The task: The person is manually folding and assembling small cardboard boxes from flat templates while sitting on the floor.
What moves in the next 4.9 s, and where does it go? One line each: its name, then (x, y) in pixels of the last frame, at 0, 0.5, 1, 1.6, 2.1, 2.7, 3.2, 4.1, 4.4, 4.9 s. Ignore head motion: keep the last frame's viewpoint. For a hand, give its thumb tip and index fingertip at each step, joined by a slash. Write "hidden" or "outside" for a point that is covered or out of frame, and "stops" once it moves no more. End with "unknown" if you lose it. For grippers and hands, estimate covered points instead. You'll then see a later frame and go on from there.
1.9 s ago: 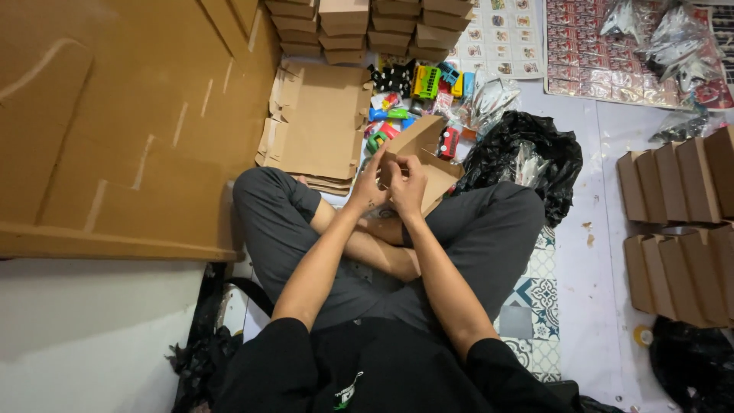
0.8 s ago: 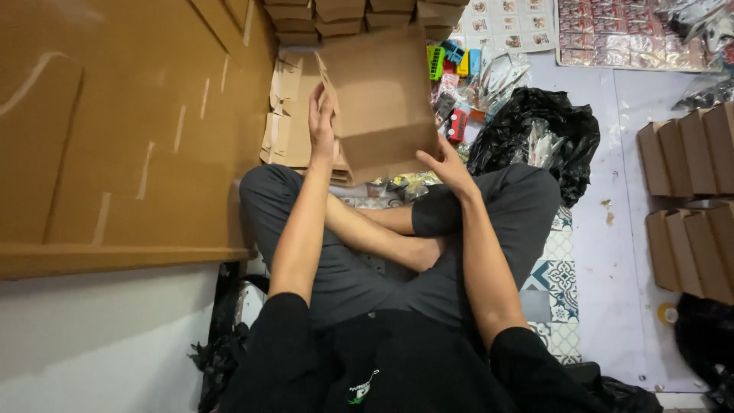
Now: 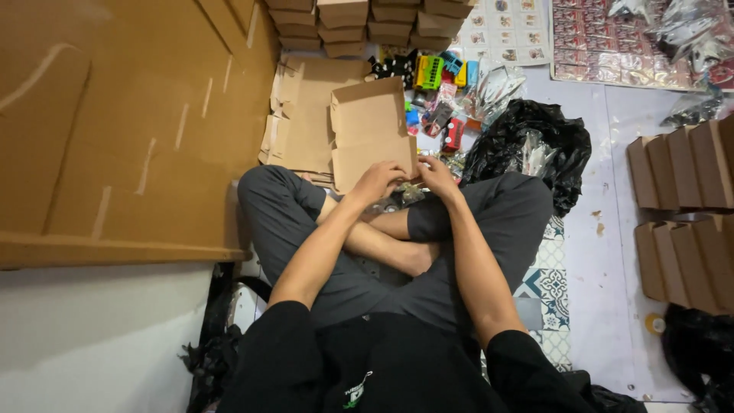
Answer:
left hand: (400, 186)/(405, 181) (401, 166)/(399, 165) (399, 165)/(395, 164) (402, 170)/(399, 164) (400, 171)/(400, 164) (404, 170)/(403, 163) (395, 167)/(402, 162) (398, 162)/(398, 156) (399, 163)/(401, 156) (404, 163)/(404, 159)
right hand: (416, 162)/(415, 158) (402, 163)/(403, 164) (403, 166)/(409, 159) (400, 167)/(407, 160) (405, 169)/(413, 159) (407, 169)/(413, 158) (404, 161)/(411, 162) (399, 161)/(403, 162) (406, 155)/(406, 162) (407, 155)/(410, 152)

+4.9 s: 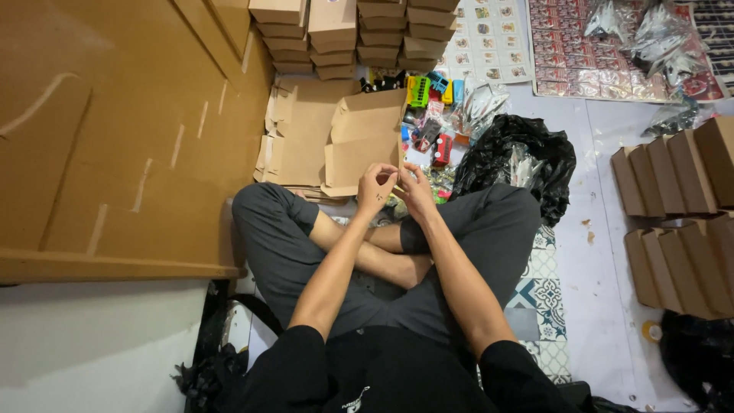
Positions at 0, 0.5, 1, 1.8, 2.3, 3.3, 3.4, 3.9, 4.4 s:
brown cardboard clamshell box: (365, 141) (369, 133) (388, 133) (397, 131) (392, 134) (368, 128) (362, 129) (368, 128) (373, 128)
left hand: (398, 174)/(397, 171) (403, 173)/(398, 176) (402, 173)/(405, 172) (348, 143)/(347, 137) (367, 162)/(356, 160) (369, 166)/(362, 163) (364, 163)/(355, 166) (378, 165)/(372, 167) (382, 170)/(379, 173)
right hand: (401, 167)/(403, 164) (419, 160)/(406, 164) (415, 157)/(424, 153) (449, 149)/(443, 142) (371, 186)/(371, 173) (386, 182)/(387, 180) (387, 180)/(386, 178) (393, 174)/(392, 170) (385, 178)/(385, 171)

